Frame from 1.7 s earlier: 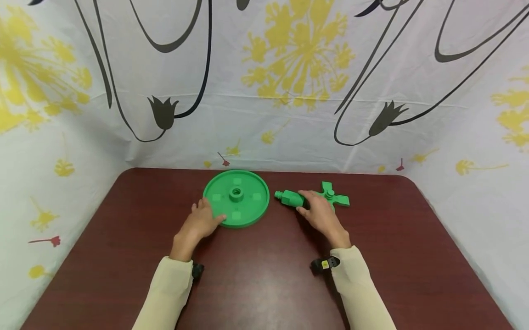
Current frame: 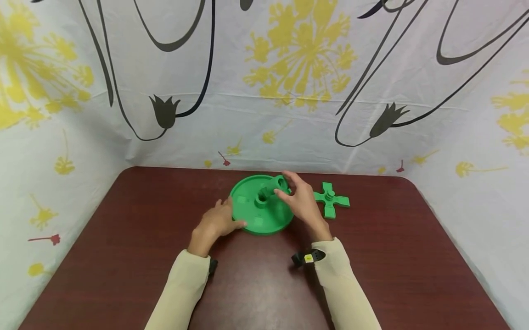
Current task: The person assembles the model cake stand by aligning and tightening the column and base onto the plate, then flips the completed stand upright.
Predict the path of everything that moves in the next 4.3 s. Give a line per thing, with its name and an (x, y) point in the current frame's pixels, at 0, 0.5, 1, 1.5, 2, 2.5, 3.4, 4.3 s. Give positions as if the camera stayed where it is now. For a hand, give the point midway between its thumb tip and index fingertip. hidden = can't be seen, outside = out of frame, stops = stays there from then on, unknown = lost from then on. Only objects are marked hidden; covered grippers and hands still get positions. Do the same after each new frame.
green threaded column: (274, 187) (269, 188) (266, 191) stops
right hand: (283, 181) (277, 179) (271, 182) (270, 187) stops

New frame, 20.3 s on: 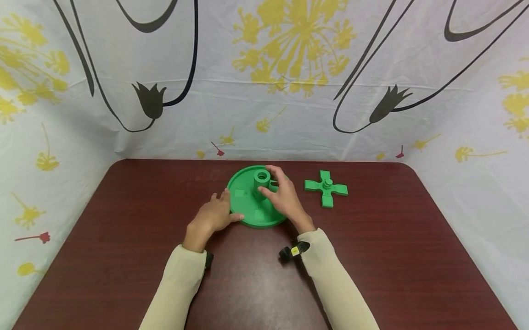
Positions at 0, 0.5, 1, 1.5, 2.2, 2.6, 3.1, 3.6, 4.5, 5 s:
green cross-shaped base: (326, 187) (326, 187) (326, 187) (326, 186) (326, 181) (317, 175) (306, 169) (297, 165) (262, 169) (259, 171)
right hand: (266, 177) (272, 175) (327, 169) (344, 189) (342, 180) (331, 171) (319, 160) (304, 155) (260, 166) (251, 173)

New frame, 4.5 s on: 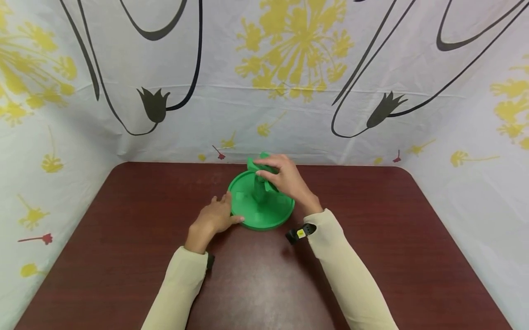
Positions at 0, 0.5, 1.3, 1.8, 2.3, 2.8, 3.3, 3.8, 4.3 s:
right hand: (260, 168) (252, 176) (285, 171) (280, 181) (290, 163) (285, 171) (280, 182) (291, 167) (286, 172)

